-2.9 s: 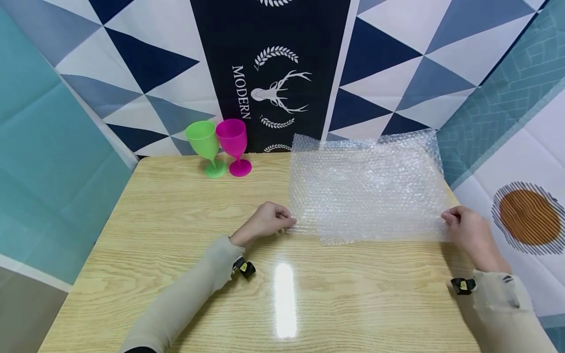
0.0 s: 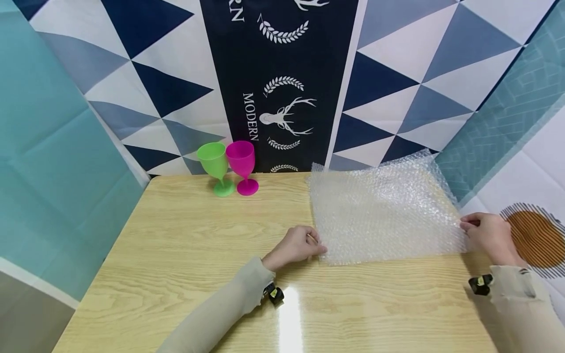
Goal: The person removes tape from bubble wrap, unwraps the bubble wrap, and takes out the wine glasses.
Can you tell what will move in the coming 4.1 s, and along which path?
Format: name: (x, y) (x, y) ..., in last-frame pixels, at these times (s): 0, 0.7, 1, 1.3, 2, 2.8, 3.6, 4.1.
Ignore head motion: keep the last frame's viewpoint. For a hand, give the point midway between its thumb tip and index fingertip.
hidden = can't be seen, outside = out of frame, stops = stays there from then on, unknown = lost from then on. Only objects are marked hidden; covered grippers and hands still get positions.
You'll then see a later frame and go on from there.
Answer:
left hand: (332, 248) (332, 253) (331, 252) (330, 251) (333, 240) (341, 256) (344, 244) (346, 243)

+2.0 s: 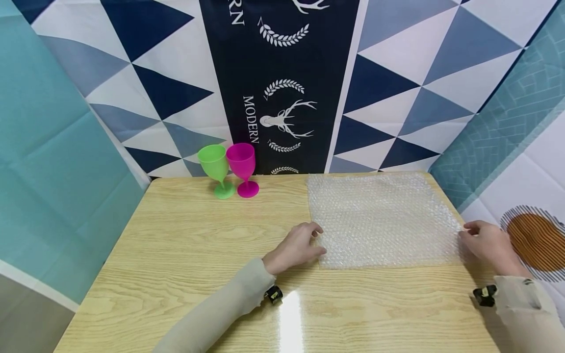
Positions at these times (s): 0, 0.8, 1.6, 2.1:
clear bubble wrap sheet: (383, 219) (385, 218) (391, 211) (391, 210)
left hand: (333, 242) (341, 258) (344, 247) (347, 246)

